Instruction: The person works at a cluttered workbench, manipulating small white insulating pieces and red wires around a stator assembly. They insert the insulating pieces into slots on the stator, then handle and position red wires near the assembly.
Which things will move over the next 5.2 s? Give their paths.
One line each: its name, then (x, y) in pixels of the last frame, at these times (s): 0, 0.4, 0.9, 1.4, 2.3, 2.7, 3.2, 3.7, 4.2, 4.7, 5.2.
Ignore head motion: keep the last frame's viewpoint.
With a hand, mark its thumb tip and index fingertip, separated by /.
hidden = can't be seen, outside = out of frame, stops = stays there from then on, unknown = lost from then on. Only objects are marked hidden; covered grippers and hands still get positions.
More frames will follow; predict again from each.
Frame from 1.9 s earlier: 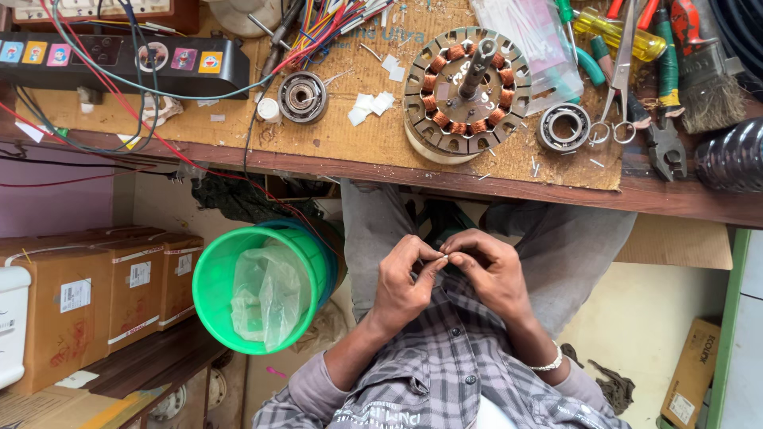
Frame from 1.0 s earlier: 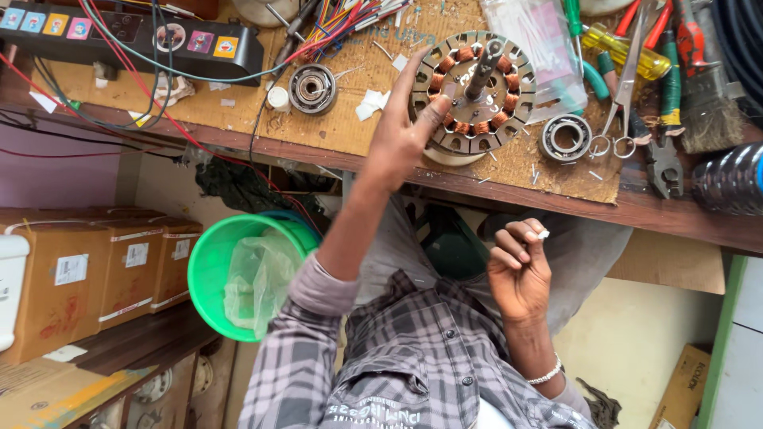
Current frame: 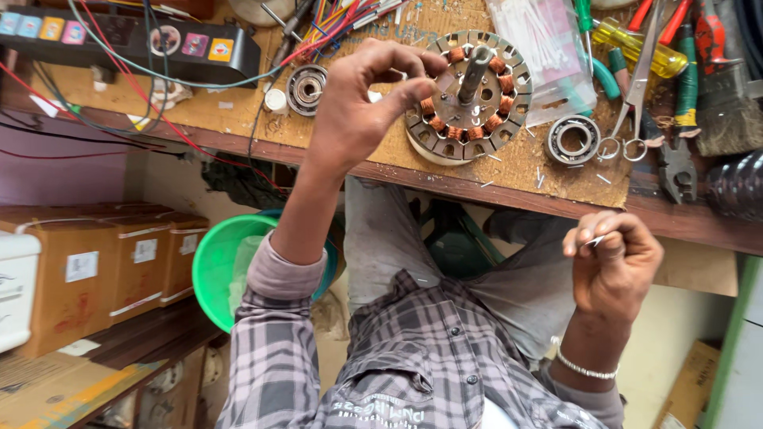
round stator with copper coils and shaft: (467, 92) (474, 93) (465, 97) (463, 96) (467, 99) (466, 98) (477, 116) stops
small white insulating paper piece: (595, 241) (612, 226) (629, 222) (684, 223) (579, 194) (506, 126) hidden hidden hidden hidden hidden
left hand: (429, 92)/(419, 85) (477, 116)/(481, 71) (452, 87)/(454, 65) (458, 104)/(445, 91) (455, 197)/(446, 189) (463, 155)/(477, 134) (401, 173)/(403, 160) (425, 185)/(419, 166) (402, 268)/(401, 222) (305, 335)/(363, 265) (300, 297)/(363, 244)
right hand: (616, 244)/(597, 237) (638, 228)/(618, 220) (654, 224)/(637, 216) (713, 230)/(689, 229) (598, 173)/(591, 179) (517, 122)/(523, 114) (510, 140)/(519, 134) (514, 143)/(515, 138) (516, 140)/(521, 144) (510, 147)/(514, 153) (507, 147)/(516, 149)

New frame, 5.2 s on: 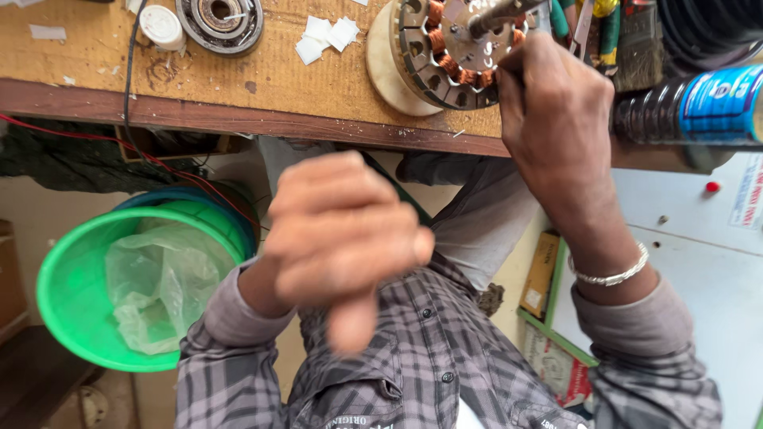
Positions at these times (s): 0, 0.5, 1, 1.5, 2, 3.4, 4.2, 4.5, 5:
round stator with copper coils and shaft: (465, 38) (459, 34) (463, 47) (463, 47) (459, 27) outside stops
left hand: (355, 350)/(420, 236) (502, 16)/(487, 2) (318, 268)/(427, 159) (198, 201)/(316, 122) (465, 18)/outside (354, 38)/(363, 19) (566, 89)/(606, 60) (542, 89)/(578, 60) (481, 17)/outside
right hand: (503, 72)/(519, 74) (502, 56)/(504, 42) (510, 63)/(516, 70) (520, 66)/(502, 61) (497, 47)/(502, 23) outside (554, 86)/(540, 88) (544, 92)/(550, 76) (666, 36)/(645, 34)

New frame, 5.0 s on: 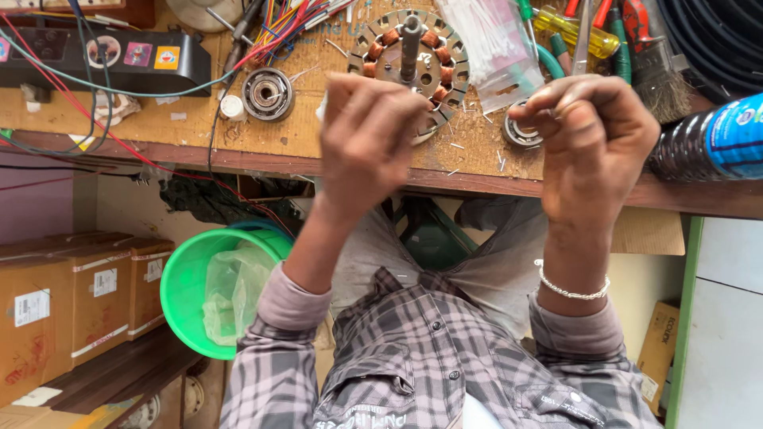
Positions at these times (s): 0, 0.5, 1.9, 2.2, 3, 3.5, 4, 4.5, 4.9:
round stator with copper coils and shaft: (409, 69) (369, 69) (355, 62) (356, 59) (402, 67) (397, 65) (387, 69) stops
left hand: (423, 105)/(422, 93) (418, 118)/(417, 93) (420, 108)/(418, 84) (422, 103)/(417, 86) (438, 110)/(432, 95) stops
right hand: (576, 106)/(566, 104) (489, 75)/(488, 84) (444, 98)/(447, 103) (444, 95)/(447, 101) (499, 168)/(473, 130) (506, 99)/(496, 43) (506, 79)/(484, 39) (502, 78)/(505, 32) (494, 79)/(480, 84)

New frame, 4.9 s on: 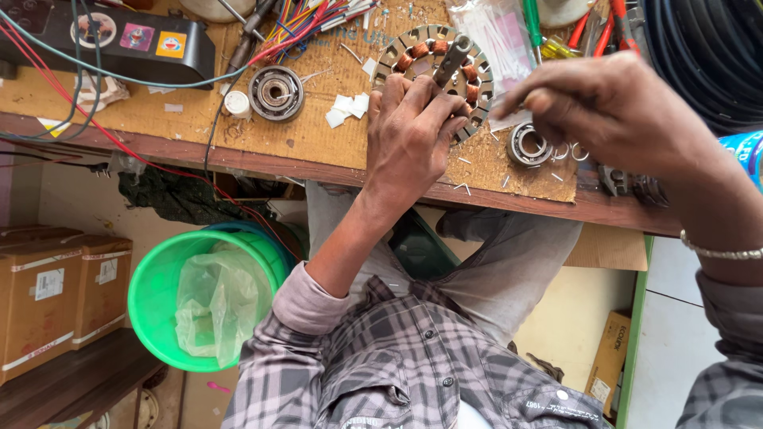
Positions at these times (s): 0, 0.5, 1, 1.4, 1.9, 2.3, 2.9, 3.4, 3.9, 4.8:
left hand: (464, 122)/(461, 111) (461, 118)/(456, 110) (460, 113)/(455, 108) (460, 115)/(453, 106) (504, 160)/(505, 145) (459, 154)/(455, 144) (491, 127)/(486, 120) (437, 134)/(428, 131) (423, 109)/(430, 110) (454, 127)/(451, 111)
right hand: (526, 103)/(509, 106) (586, 85)/(561, 99) (520, 119)/(518, 109) (550, 169)/(543, 161) (564, 174)/(562, 170) (650, 199)/(644, 200) (702, 220)/(672, 217) (449, 114)/(442, 102) (459, 128)/(477, 117) (599, 105)/(580, 109)

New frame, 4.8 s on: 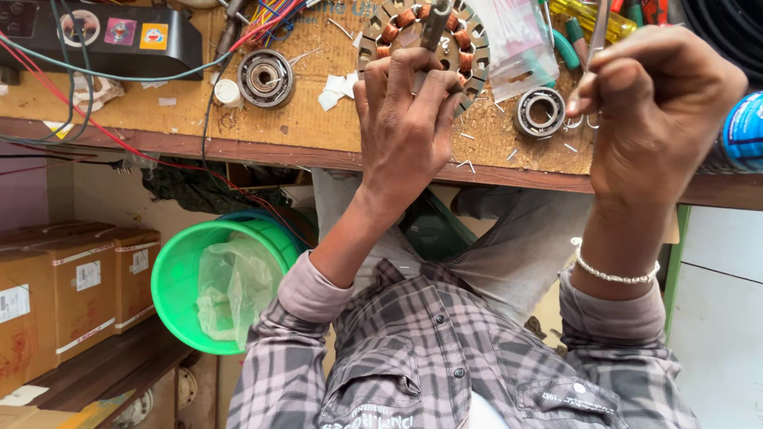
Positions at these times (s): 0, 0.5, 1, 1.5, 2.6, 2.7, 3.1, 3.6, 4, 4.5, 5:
round stator with copper coils and shaft: (423, 54) (406, 59) (399, 55) (397, 49) (413, 58) (412, 57) (415, 53) (422, 52) (427, 46) (430, 52) (433, 50)
left hand: (459, 100)/(454, 82) (444, 111)/(433, 54) (444, 106)/(435, 56) (447, 98)/(439, 65) (452, 98)/(444, 81) (449, 97)/(445, 80) (451, 94)/(445, 75) (450, 93)/(447, 74) stops
right hand: (622, 64)/(601, 70) (493, 68)/(499, 85) (475, 74)/(488, 92) (467, 80)/(476, 93) (520, 203)/(471, 149) (493, 136)/(453, 58) (501, 163)/(469, 123) (493, 136)/(466, 71) (498, 173)/(444, 125) (496, 135)/(469, 62) (510, 91)/(518, 17)

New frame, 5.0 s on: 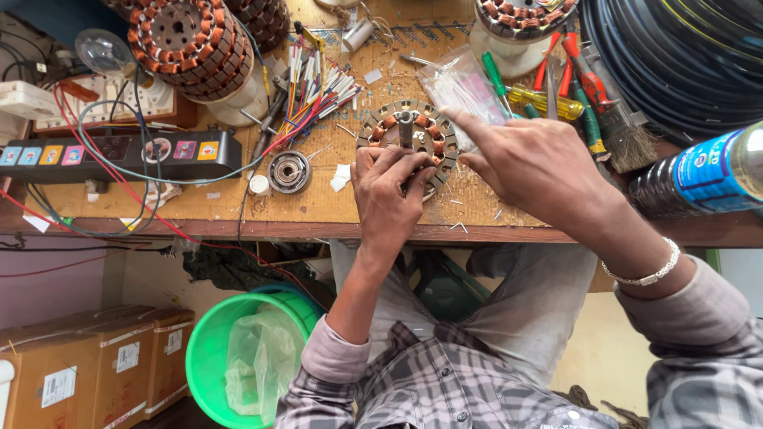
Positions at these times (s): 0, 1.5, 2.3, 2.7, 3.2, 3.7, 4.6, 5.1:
round stator with copper coils and shaft: (407, 145) (402, 147) (403, 148) (401, 157) (401, 157) (401, 157) (405, 155) (393, 159)
left hand: (431, 171)/(427, 158) (432, 172)/(428, 158) (425, 172)/(419, 152) (324, 155)/(342, 145) (377, 203)/(354, 186) (438, 218)/(438, 207) (439, 196)/(433, 189) (428, 192)/(422, 181)
right hand: (472, 166)/(467, 115) (462, 158)/(466, 136) (598, 145)/(594, 155) (452, 202)/(445, 194) (405, 190)/(407, 184) (473, 221)/(480, 209) (495, 179)/(495, 175) (497, 188)/(495, 192)

